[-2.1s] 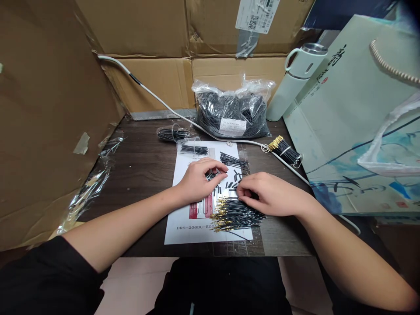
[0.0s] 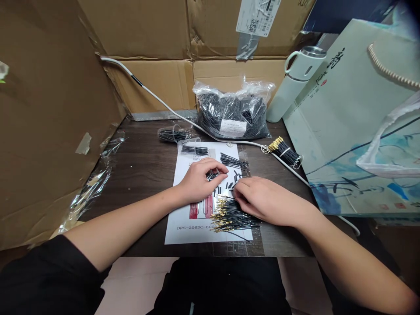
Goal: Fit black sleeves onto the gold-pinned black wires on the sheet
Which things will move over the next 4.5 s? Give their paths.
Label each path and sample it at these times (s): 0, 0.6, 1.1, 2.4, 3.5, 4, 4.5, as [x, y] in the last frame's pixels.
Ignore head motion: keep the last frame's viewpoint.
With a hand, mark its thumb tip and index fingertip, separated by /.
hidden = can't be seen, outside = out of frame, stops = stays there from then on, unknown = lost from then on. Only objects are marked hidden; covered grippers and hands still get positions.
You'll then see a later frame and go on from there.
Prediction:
gold-pinned black wire: hidden [229, 191] [236, 188] [236, 178] [233, 179] [232, 178] hidden
right hand: [238, 198]/[241, 200] [244, 185]/[238, 183] [248, 197]/[244, 195] [244, 179]/[240, 182] [239, 180]/[235, 183] [239, 180]/[236, 183] [240, 191]/[238, 194]

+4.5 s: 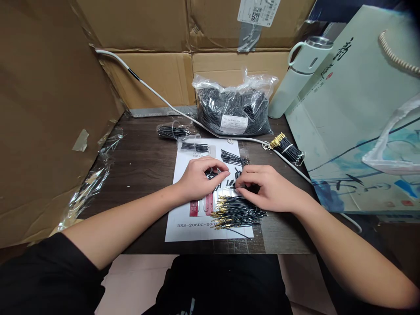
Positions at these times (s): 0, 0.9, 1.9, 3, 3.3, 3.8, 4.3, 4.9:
gold-pinned black wire: hidden hidden [238, 172] [235, 175] [234, 175] [234, 175] [234, 175] [230, 172]
right hand: [240, 188]/[239, 191] [238, 200]/[241, 204] [246, 174]/[242, 177] [239, 174]/[237, 180] [238, 174]/[236, 180] [239, 173]/[237, 179] [240, 174]/[237, 179] [240, 170]/[238, 175]

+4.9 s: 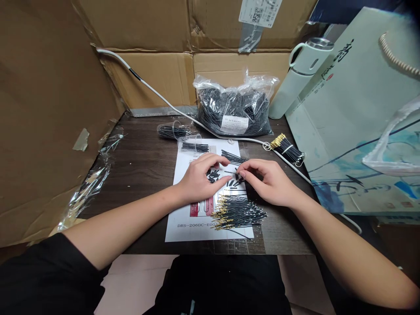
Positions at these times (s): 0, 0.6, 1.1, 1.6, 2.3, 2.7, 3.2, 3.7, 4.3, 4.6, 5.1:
gold-pinned black wire: [230, 172] [230, 157] hidden hidden hidden hidden hidden hidden hidden hidden hidden
left hand: [230, 177]/[229, 167] [221, 177]/[229, 179] [226, 182]/[233, 183] [227, 182]/[227, 185] [227, 172]/[228, 173] [226, 165]/[226, 167] [227, 167]/[226, 168] [227, 169]/[228, 170] [227, 170]/[228, 170] [228, 169]/[228, 170] [229, 173]/[230, 170]
right hand: [241, 171]/[238, 175] [238, 159]/[236, 158] [246, 186]/[247, 187] [243, 187]/[244, 193] [250, 170]/[250, 175] [248, 170]/[245, 173] [248, 170]/[245, 173] [245, 173]/[242, 176] [244, 173]/[241, 177] [243, 176]/[241, 178] [243, 172]/[241, 175]

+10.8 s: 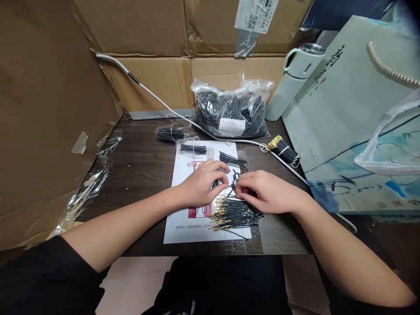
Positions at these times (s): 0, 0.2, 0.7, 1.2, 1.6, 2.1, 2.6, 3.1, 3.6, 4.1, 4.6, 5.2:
gold-pinned black wire: hidden hidden [236, 164] [234, 167] [234, 168] [234, 169] [234, 169] [233, 170] stops
short black sleeve: hidden hidden [222, 162] [223, 164] [225, 166] [226, 167] [226, 168] [226, 168] [228, 171] stops
left hand: [226, 184]/[226, 187] [225, 177]/[225, 180] [221, 164]/[223, 161] [223, 166]/[224, 163] [224, 168]/[225, 167] [224, 169]/[225, 168] [225, 169]/[226, 169] [225, 170]/[226, 169] [227, 173]/[229, 173] stops
right hand: [241, 193]/[243, 199] [242, 189]/[245, 194] [249, 167]/[245, 168] [248, 170]/[243, 171] [248, 170]/[243, 173] [244, 171]/[241, 173] [244, 171]/[240, 174] [243, 173]/[239, 175] [238, 175]/[236, 179] stops

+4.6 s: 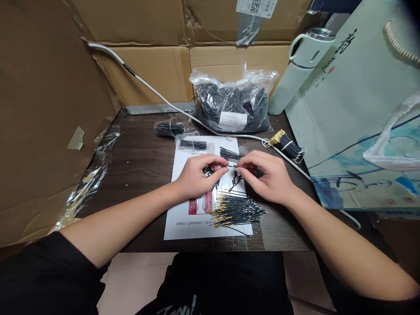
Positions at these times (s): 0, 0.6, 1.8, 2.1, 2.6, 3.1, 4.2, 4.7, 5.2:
gold-pinned black wire: [232, 166] [232, 168] [229, 154] hidden hidden hidden hidden hidden hidden
left hand: [228, 170]/[228, 166] [227, 170]/[228, 169] [223, 170]/[225, 169] [221, 170]/[224, 171] [218, 172]/[219, 172] [219, 171]/[219, 175] [225, 167]/[225, 166] [226, 170]/[228, 165] [226, 172]/[229, 167]
right hand: [240, 169]/[239, 171] [239, 170]/[237, 173] [238, 155]/[237, 156] [240, 162]/[238, 162] [244, 191]/[245, 195] [241, 190]/[242, 195] [244, 172]/[240, 174] [242, 170]/[238, 172] [241, 170]/[238, 174]

